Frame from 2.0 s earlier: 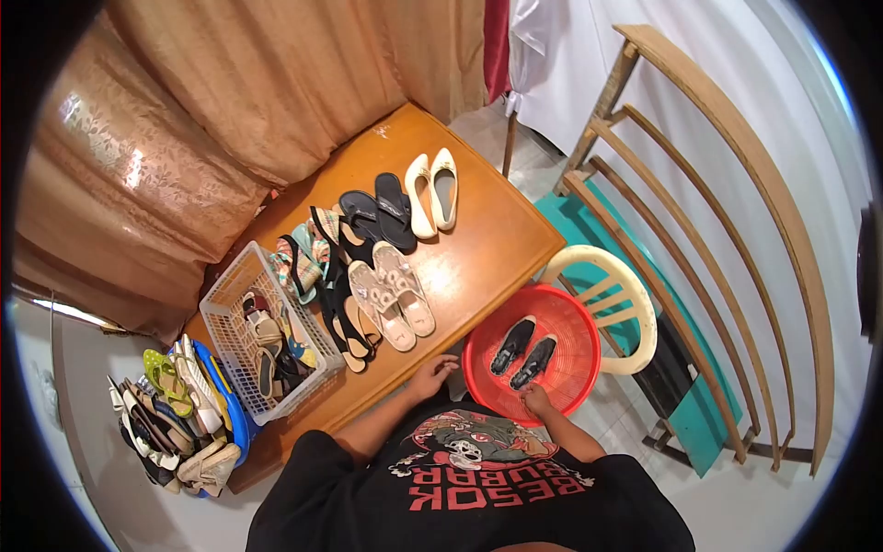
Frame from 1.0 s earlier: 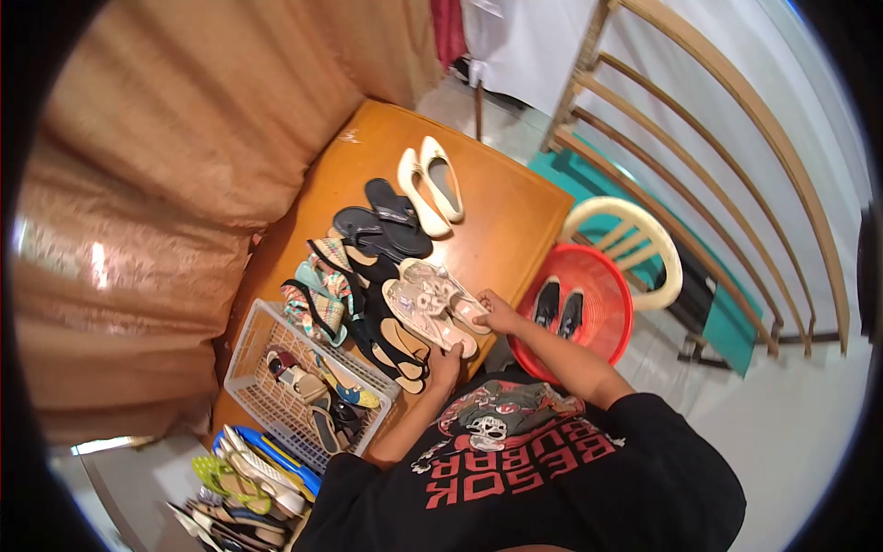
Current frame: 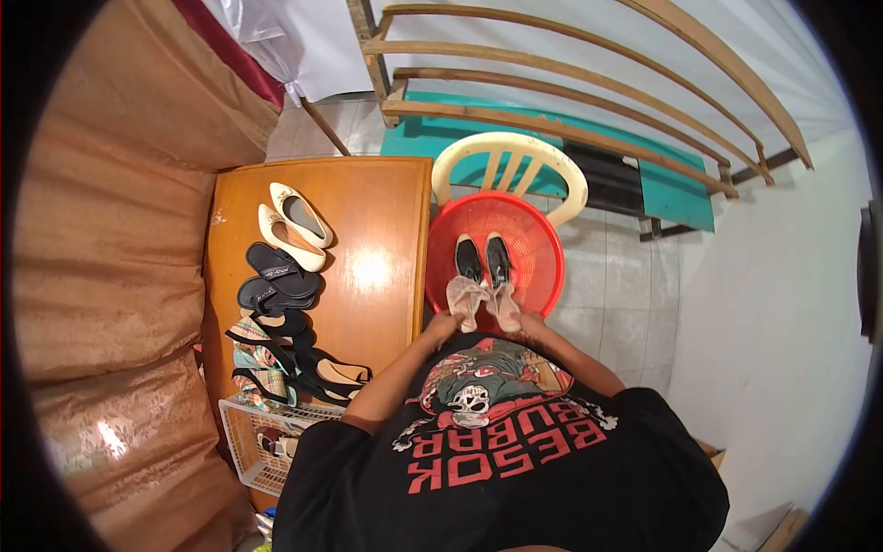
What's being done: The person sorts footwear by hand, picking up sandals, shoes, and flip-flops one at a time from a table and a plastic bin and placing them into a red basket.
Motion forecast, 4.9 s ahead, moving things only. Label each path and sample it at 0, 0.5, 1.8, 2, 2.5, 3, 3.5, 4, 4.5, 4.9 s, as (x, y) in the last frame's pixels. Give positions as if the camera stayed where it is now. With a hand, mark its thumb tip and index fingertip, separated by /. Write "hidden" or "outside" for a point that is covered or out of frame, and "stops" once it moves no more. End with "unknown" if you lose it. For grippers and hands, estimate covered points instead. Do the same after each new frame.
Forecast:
beige bow sandal: (464, 302) (467, 288) (487, 253) (485, 260) (484, 247) stops
beige bow sandal: (504, 305) (501, 300) (512, 239) (512, 254) stops
cream pointed shoe: (290, 239) (290, 239) (290, 239) (290, 239) (290, 239) (290, 239) (283, 239) (294, 231) (455, 233) (492, 256)
cream pointed shoe: (301, 215) (301, 215) (301, 215) (301, 215) (301, 215) (301, 215) (298, 216) (324, 220) (504, 242) (535, 255)
left hand: (465, 314)/(465, 317) (475, 300)/(477, 305) (500, 278)/(488, 270) (497, 285)/(493, 286) (464, 293)/(454, 290) (411, 295)/(415, 286) (313, 248)/(327, 250) (326, 260)/(329, 257) (430, 268)/(424, 260) (474, 272)/(467, 273)
right hand: (509, 314)/(506, 316) (511, 312)/(515, 314) (522, 259)/(517, 254) (516, 269)/(509, 265) (493, 284)/(490, 282) (453, 265)/(448, 261) (334, 255)/(321, 229) (343, 259)/(347, 247) (506, 289)/(510, 283) (542, 296)/(546, 286)

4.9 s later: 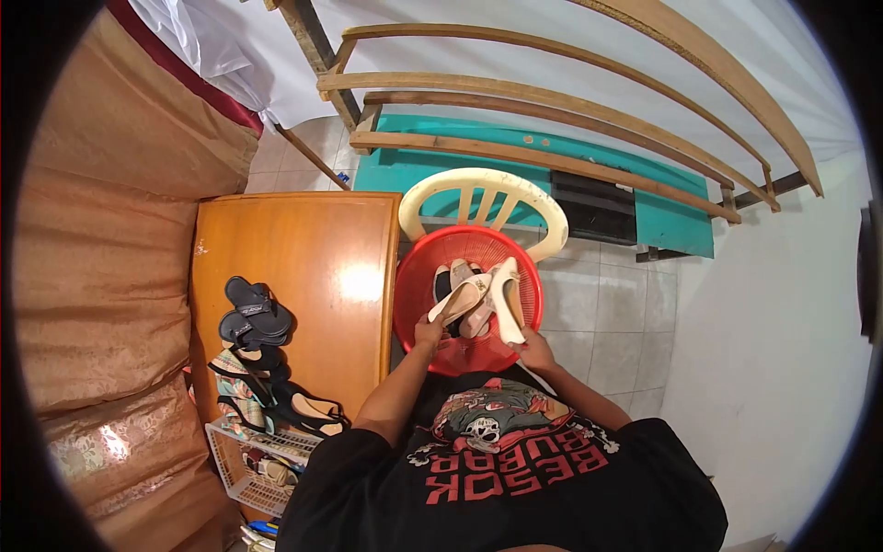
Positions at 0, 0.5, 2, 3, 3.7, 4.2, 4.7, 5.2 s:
cream pointed shoe: (461, 299) (444, 282) (423, 289) stops
cream pointed shoe: (506, 299) (467, 276) (444, 263) stops
black flip-flop: (251, 328) (251, 328) (251, 328) (250, 334) (324, 337) (433, 338) (463, 299) (448, 292)
black flip-flop: (258, 308) (258, 308) (258, 308) (260, 307) (348, 316) (478, 320) (505, 291) (482, 277)
left hand: (443, 315)/(438, 313) (447, 292)/(425, 296) (394, 356)/(395, 342) (281, 340)/(285, 338) (350, 369)/(346, 358) (422, 367)/(427, 360) (452, 308)/(458, 305) (450, 309)/(434, 305)
right hand: (511, 343)/(517, 332) (482, 320)/(483, 300) (452, 344)/(448, 340) (286, 326)/(292, 332) (381, 348)/(381, 347) (508, 353)/(505, 347) (527, 330)/(524, 327) (505, 309)/(503, 307)

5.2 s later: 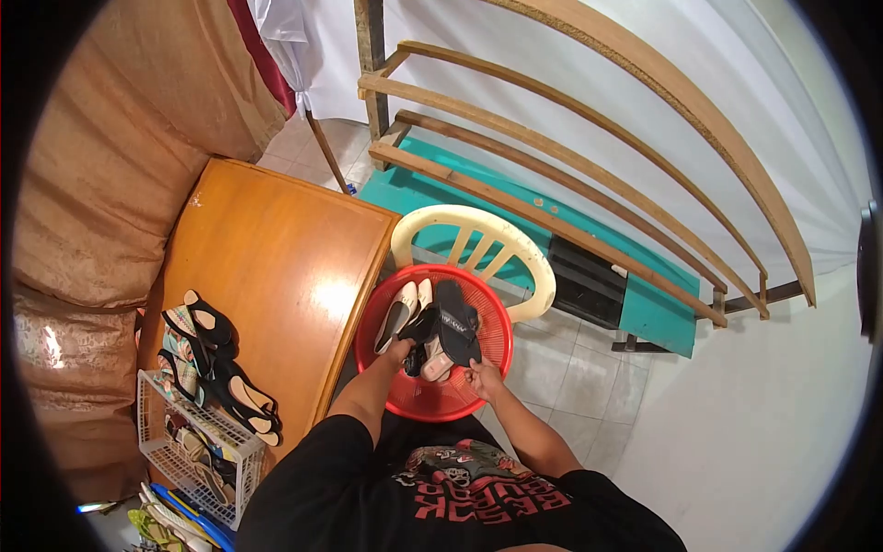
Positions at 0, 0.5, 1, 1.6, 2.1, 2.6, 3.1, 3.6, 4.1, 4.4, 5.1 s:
colorful strappy wedge sandal: (181, 375) (181, 375) (181, 375) (181, 375) (181, 375) (181, 375) (170, 379) (172, 374) (177, 334) (264, 334) (433, 366)
colorful strappy wedge sandal: (185, 335) (185, 335) (185, 335) (185, 335) (185, 335) (185, 336) (188, 332) (206, 347) (233, 334) (337, 329) (484, 380)
left hand: (415, 344)/(401, 336) (399, 354)/(396, 347) (348, 372)/(349, 364) (301, 403)/(308, 386) (208, 399)/(220, 387) (187, 391)/(211, 381) (184, 389)/(198, 367) (172, 381)/(188, 358) (184, 375)/(193, 362) (259, 371)/(279, 362) (420, 376)/(422, 379)
right hand: (470, 359)/(469, 357) (450, 371)/(454, 363) (458, 400)/(458, 400) (364, 370)/(355, 367) (251, 379)/(250, 378) (198, 368)/(215, 354) (206, 353)/(211, 354) (226, 367)/(231, 368) (259, 362)/(259, 356) (360, 372)/(356, 369) (494, 399)/(484, 406)

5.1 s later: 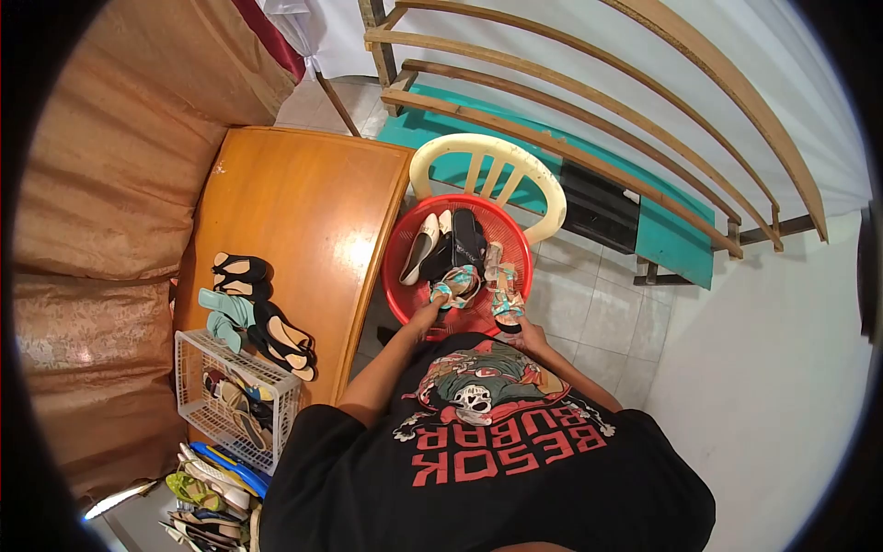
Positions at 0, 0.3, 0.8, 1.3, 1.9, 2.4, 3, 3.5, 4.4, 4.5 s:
colorful strappy wedge sandal: (457, 286) (472, 255) (478, 262) stops
colorful strappy wedge sandal: (505, 295) (513, 267) (499, 253) (503, 243) stops
black slingback flat: (279, 351) (279, 351) (279, 351) (279, 351) (279, 351) (279, 351) (279, 353) (282, 348) (377, 304) (401, 308)
black slingback flat: (286, 331) (286, 331) (286, 331) (286, 331) (286, 331) (286, 331) (292, 329) (298, 317) (402, 311) (426, 313)
left hand: (445, 295)/(447, 300) (460, 267)/(461, 265) (470, 275)/(451, 267) (456, 276)/(448, 269) (384, 320)/(382, 311) (308, 374)/(321, 371) (314, 374)/(321, 378) (308, 360)/(312, 367) (387, 338)/(385, 330) (406, 335)/(404, 328)
right hand: (516, 314)/(507, 323) (523, 293)/(517, 302) (515, 277)/(513, 279) (504, 267)/(512, 264) (498, 305)/(518, 281) (339, 329)/(332, 322) (315, 333)/(313, 330) (308, 340)/(314, 321) (415, 346)/(414, 322) (435, 341)/(438, 319)

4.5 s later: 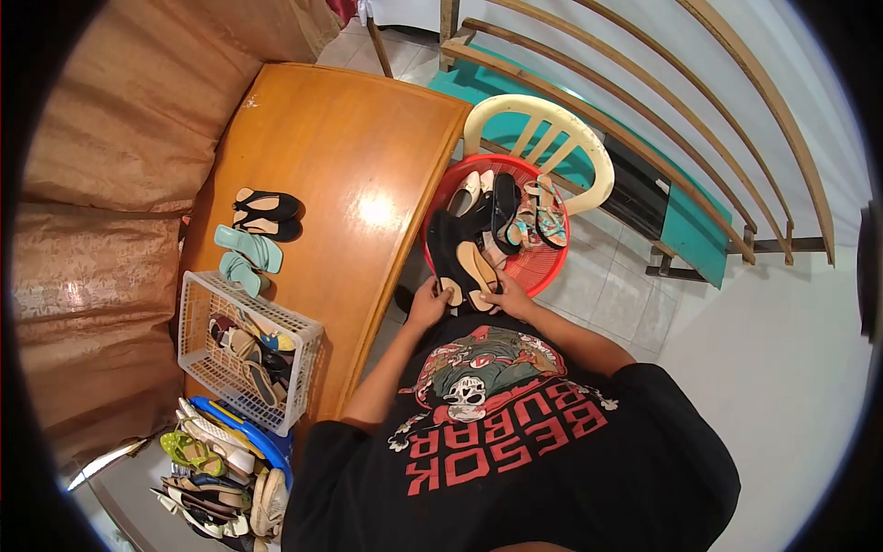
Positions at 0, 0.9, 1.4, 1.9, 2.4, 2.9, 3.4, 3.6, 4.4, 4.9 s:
black slingback flat: (444, 259) (483, 245) (471, 257) stops
black slingback flat: (473, 266) (494, 243) (483, 247) (480, 254) stops
black peep-toe slingback: (268, 226) (268, 226) (268, 226) (268, 226) (268, 226) (268, 226) (265, 224) (268, 223) (335, 226) (435, 230)
black peep-toe slingback: (270, 204) (270, 204) (270, 204) (270, 204) (270, 204) (270, 204) (269, 202) (268, 202) (355, 208) (458, 225)
left hand: (449, 287)/(447, 280) (480, 261)/(465, 255) (460, 288)/(462, 269) (438, 327)/(434, 317) (429, 307)/(434, 296) (311, 266)/(314, 260) (285, 228)/(288, 240) (290, 227)/(286, 239) (354, 255)/(343, 244) (426, 261)/(421, 241)
right hand: (481, 296)/(483, 274) (496, 260)/(497, 258) (494, 274)/(505, 260) (501, 287)/(497, 277) (505, 285)/(505, 283) (390, 251)/(389, 251) (295, 202)/(303, 211) (293, 201)/(302, 209) (374, 244)/(372, 241) (465, 268)/(461, 263)

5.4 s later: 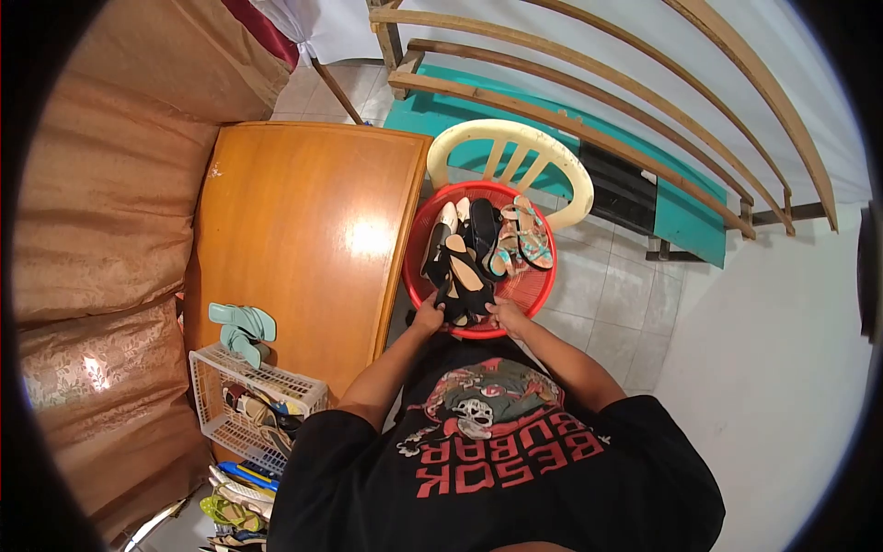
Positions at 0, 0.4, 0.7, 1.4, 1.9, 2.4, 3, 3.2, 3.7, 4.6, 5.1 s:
black peep-toe slingback: (447, 283) (442, 264) (440, 265) (440, 265) (440, 265) (440, 265) (440, 265) (440, 265) hidden hidden hidden
mint green sandal: (240, 345) (240, 345) (240, 345) (240, 345) (240, 345) (237, 347) (259, 313) (284, 295) (425, 269) (449, 288) (438, 234)
mint green sandal: (243, 322) (243, 322) (243, 322) (243, 322) (243, 322) (241, 318) (301, 317) (331, 309) (455, 310) (489, 291) (463, 235)
left hand: (446, 306)/(442, 291) (445, 287)/(430, 272) (422, 304)/(418, 289) (350, 343)/(349, 332) (262, 362)/(279, 366) (252, 353)/(258, 351) (276, 336)/(268, 330) (297, 323)/(289, 314) (404, 298)/(402, 282) (431, 307)/(434, 303) (433, 243)/(435, 243)
right hand: (484, 304)/(480, 302) (485, 291)/(489, 286) (496, 318)/(495, 317) (401, 335)/(398, 339) (304, 331)/(302, 328) (250, 332)/(253, 307) (311, 324)/(305, 306) (340, 322)/(334, 304) (463, 330)/(470, 310) (501, 302)/(503, 290) (466, 247)/(472, 237)

